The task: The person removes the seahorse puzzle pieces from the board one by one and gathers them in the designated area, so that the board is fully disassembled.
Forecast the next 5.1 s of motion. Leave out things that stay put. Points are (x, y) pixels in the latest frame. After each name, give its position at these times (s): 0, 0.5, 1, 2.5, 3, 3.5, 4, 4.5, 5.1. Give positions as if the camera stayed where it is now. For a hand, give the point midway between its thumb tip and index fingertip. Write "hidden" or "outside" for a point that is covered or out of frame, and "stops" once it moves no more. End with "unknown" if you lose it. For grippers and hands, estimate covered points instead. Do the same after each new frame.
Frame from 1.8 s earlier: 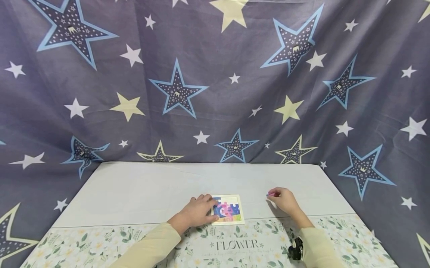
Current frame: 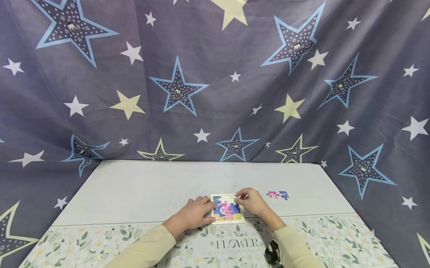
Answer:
right hand: (231, 198) (224, 199) (219, 201) stops

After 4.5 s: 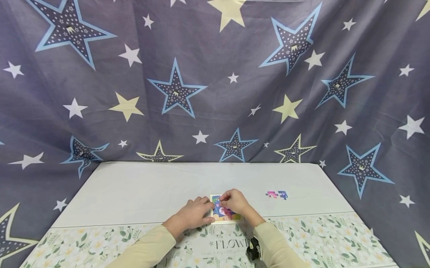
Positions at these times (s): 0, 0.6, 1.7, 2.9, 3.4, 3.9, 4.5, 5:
blue and green corner puzzle piece: (216, 199) (216, 199) (222, 196) (236, 193) (242, 193) (247, 194) (252, 194) (255, 194)
right hand: (217, 202) (216, 201) (223, 197) (236, 194) (242, 194) (247, 194) (252, 195) (255, 195)

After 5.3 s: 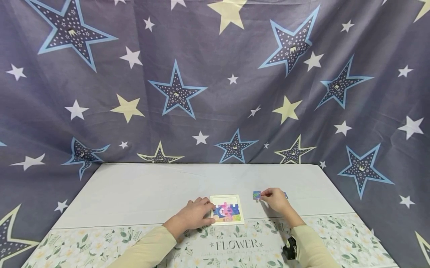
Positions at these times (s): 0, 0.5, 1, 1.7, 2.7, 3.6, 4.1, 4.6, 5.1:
right hand: (256, 196) (257, 196) (257, 196) (257, 196) (257, 196) (259, 197) (258, 197) (251, 199) (241, 202)

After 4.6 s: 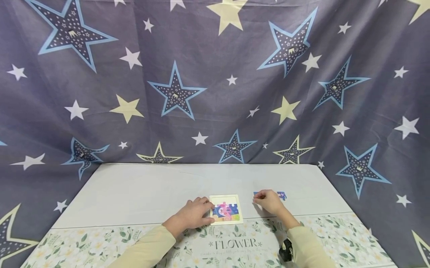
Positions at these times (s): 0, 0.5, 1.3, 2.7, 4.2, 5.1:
left hand: (210, 213) (213, 212) (219, 210) unknown
right hand: (249, 199) (240, 202) (234, 205) stops

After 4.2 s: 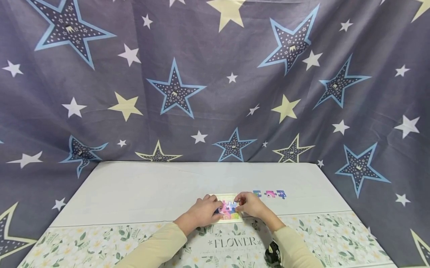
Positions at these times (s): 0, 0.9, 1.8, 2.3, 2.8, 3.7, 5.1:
blue puzzle piece with pink tab: (232, 206) (232, 206) (231, 206) (232, 205) (235, 203) (247, 202) (267, 204)
right hand: (231, 205) (231, 205) (230, 205) (231, 204) (234, 203) (245, 203) (266, 204)

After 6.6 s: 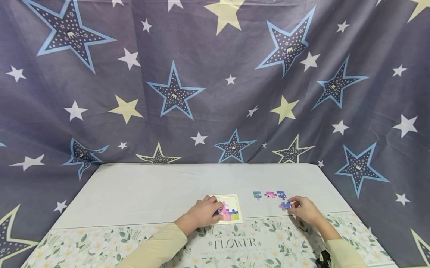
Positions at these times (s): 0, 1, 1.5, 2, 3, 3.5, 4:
right hand: (284, 205) (284, 203) (284, 202) (283, 203) (280, 201) (271, 199) (260, 200)

